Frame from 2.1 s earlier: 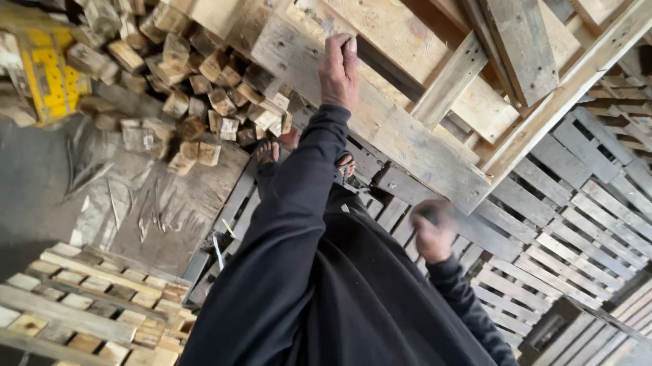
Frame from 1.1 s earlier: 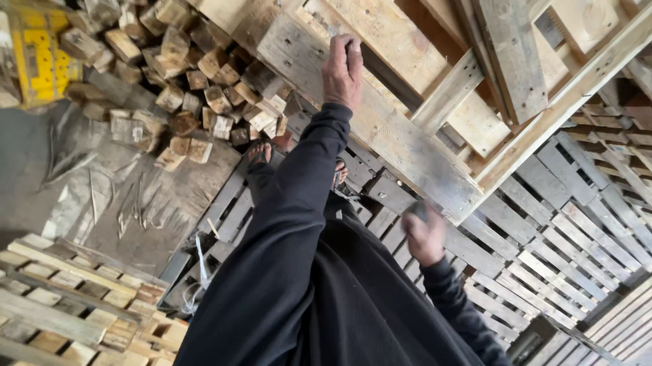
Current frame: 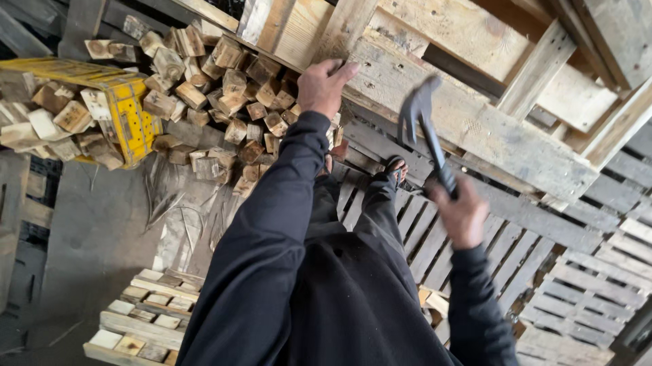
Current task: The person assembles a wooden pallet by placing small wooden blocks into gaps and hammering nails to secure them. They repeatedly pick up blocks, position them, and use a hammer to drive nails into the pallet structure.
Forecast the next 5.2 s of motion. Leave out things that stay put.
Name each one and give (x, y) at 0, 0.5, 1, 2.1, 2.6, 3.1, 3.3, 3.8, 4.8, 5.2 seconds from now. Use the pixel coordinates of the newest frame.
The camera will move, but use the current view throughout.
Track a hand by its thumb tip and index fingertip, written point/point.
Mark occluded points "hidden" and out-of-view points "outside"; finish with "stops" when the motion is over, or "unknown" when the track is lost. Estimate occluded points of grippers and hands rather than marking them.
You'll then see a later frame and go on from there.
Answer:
claw hammer with black grip: (428, 137) (481, 125) (481, 125) (481, 125) (481, 125) (481, 125) (481, 125) (479, 116) (432, 127) (445, 120)
weathered plank with blocks nailed on: (469, 124) (469, 124) (469, 124) (457, 130) (457, 127) (453, 127) (476, 121) stops
left hand: (352, 69)/(341, 70) (357, 66)/(345, 70) (344, 79)/(338, 72) (340, 84)/(340, 76) (341, 92)/(363, 36) (349, 96)/(345, 42) (291, 95)/(298, 94) (368, 107)/(374, 97) (381, 50)/(379, 45) (388, 52)/(384, 53)
right hand: (435, 189)/(452, 183) (398, 170)/(406, 145) (370, 106)/(366, 89) (364, 106)/(362, 89) (386, 93)/(370, 91) (374, 106)/(380, 96) (376, 161)/(384, 136) (507, 145)/(519, 128) (438, 168)/(436, 171) (449, 163)/(450, 167)

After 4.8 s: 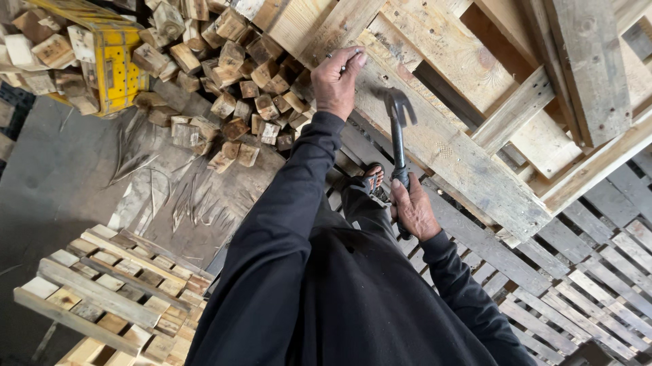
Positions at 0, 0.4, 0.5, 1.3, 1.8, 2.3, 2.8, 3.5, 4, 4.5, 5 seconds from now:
claw hammer with black grip: (398, 142) (408, 138) (422, 128) (408, 144) (403, 145) (400, 138) (395, 175) (359, 163) (360, 203) (522, 232) (511, 196)
left hand: (362, 57)/(362, 53) (370, 62)/(367, 62) (371, 63)/(367, 60) (352, 57)/(346, 44) (352, 58)/(347, 58) (350, 62)/(344, 58) (356, 57)/(340, 46) (346, 63)/(338, 62) (355, 59)/(349, 51) (326, 32)/(321, 32) (323, 28)/(326, 32)
right hand: (394, 182)/(394, 184) (401, 178)/(404, 183) (402, 175)/(407, 176) (395, 180)/(397, 189) (394, 179)/(398, 191) (386, 165)/(388, 178) (370, 206)/(373, 213) (342, 171)/(340, 183) (344, 235)/(350, 239) (418, 196)/(406, 185) (420, 180)/(412, 155)

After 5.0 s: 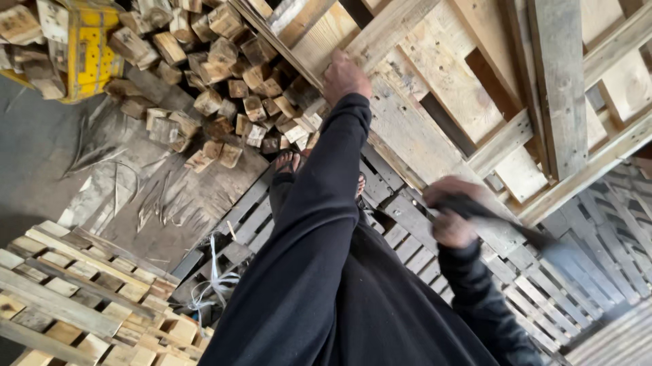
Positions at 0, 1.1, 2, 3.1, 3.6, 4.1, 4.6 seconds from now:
claw hammer with black grip: (514, 232) (411, 149) (400, 184) (608, 154) (527, 240) (446, 168) (376, 174)
left hand: (344, 57)/(344, 59) (343, 52)/(341, 56) (377, 115)/(380, 110) (367, 50)/(356, 64) (355, 56)/(349, 63) (349, 53)/(347, 58) (349, 58)/(342, 67)
right hand: (445, 214)/(432, 189) (411, 179)/(405, 187) (394, 206)/(386, 215) (474, 249)/(461, 221) (517, 272)/(512, 228) (408, 215)/(406, 211) (373, 204)/(365, 210)

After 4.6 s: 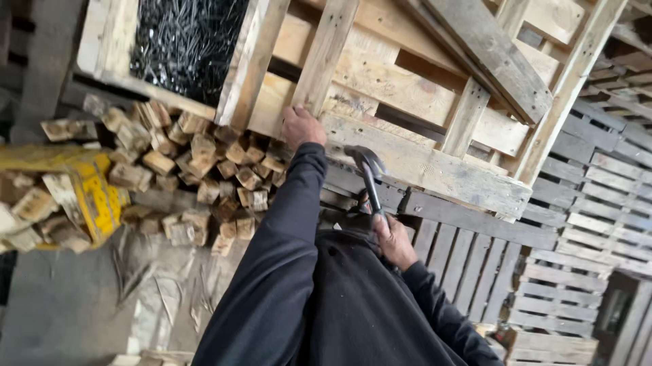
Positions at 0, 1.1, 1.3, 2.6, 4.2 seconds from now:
claw hammer with black grip: (371, 188) (454, 114) (454, 114) hidden hidden
weathered plank with blocks nailed on: (426, 168) (426, 168) (422, 159) (267, 358) (174, 356)
left hand: (299, 103)/(298, 112) (280, 137)/(290, 137) (178, 62)/(198, 55) outside/(233, 365) (186, 345)/(190, 361)
right hand: (380, 217)/(376, 225) (420, 163)/(429, 133) (421, 162)/(432, 133) (312, 289)/(313, 277) (165, 365)/(165, 361)

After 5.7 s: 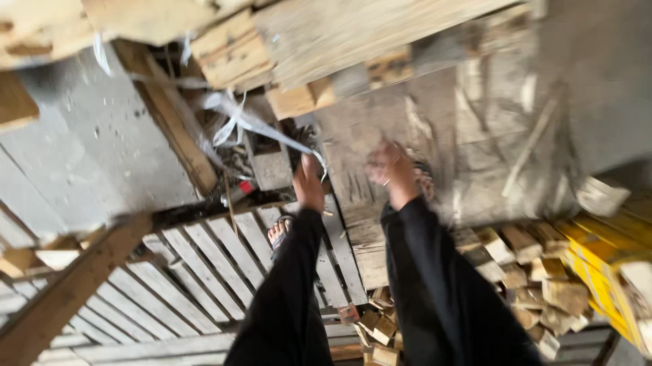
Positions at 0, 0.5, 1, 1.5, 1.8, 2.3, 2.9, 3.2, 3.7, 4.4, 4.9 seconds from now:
dark grey wooden block: hidden hidden hidden hidden hidden (377, 354) (332, 300) (327, 317) (331, 344) (329, 363) outside
pale wooden block: hidden hidden hidden hidden outside outside (361, 363) outside outside outside outside
tan wooden block with pale face: hidden hidden hidden hidden hidden hidden hidden (362, 344) (362, 344) outside outside
left hand: (303, 139)/(318, 152) (431, 364)/(431, 321) outside outside outside outside (380, 333)/(365, 329) (364, 364)/(350, 349) outside outside outside
right hand: (388, 131)/(372, 135) (482, 359)/(460, 319) outside outside outside outside outside/(346, 357) outside outside/(369, 357) outside outside

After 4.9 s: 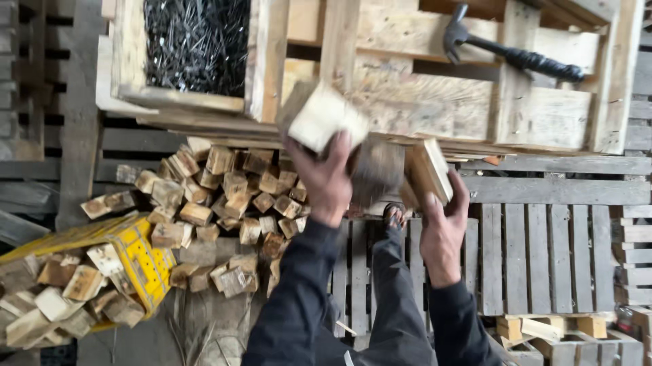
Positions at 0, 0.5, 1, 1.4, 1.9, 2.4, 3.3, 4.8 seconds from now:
claw hammer with black grip: (504, 51) (504, 51) (504, 51) (504, 51) (504, 51) (474, 54) (471, 113) (478, 123)
dark grey wooden block: (377, 171) (371, 86) (347, 88) (347, 88) (336, 81) (345, 75) (345, 114) (384, 92)
pale wooden block: (324, 120) outside outside outside outside outside outside hidden
tan wooden block with pale face: (428, 175) (437, 72) (435, 58) (435, 58) (435, 58) (435, 58) (435, 58) hidden
left hand: (342, 146)/(294, 119) (367, 47)/(356, 53) (331, 44)/(303, 47) (320, 38)/(285, 36) (362, 47)/(321, 58) (395, 65)/(345, 51) (364, 106)/(354, 113) (438, 89)/(382, 72)
right hand: (428, 195)/(452, 170) (432, 120)/(436, 84) (440, 100)/(426, 71) (443, 107)/(426, 84) (461, 96)/(451, 77) (516, 79)/(515, 48) (498, 149)/(490, 149) (496, 156)/(494, 160)

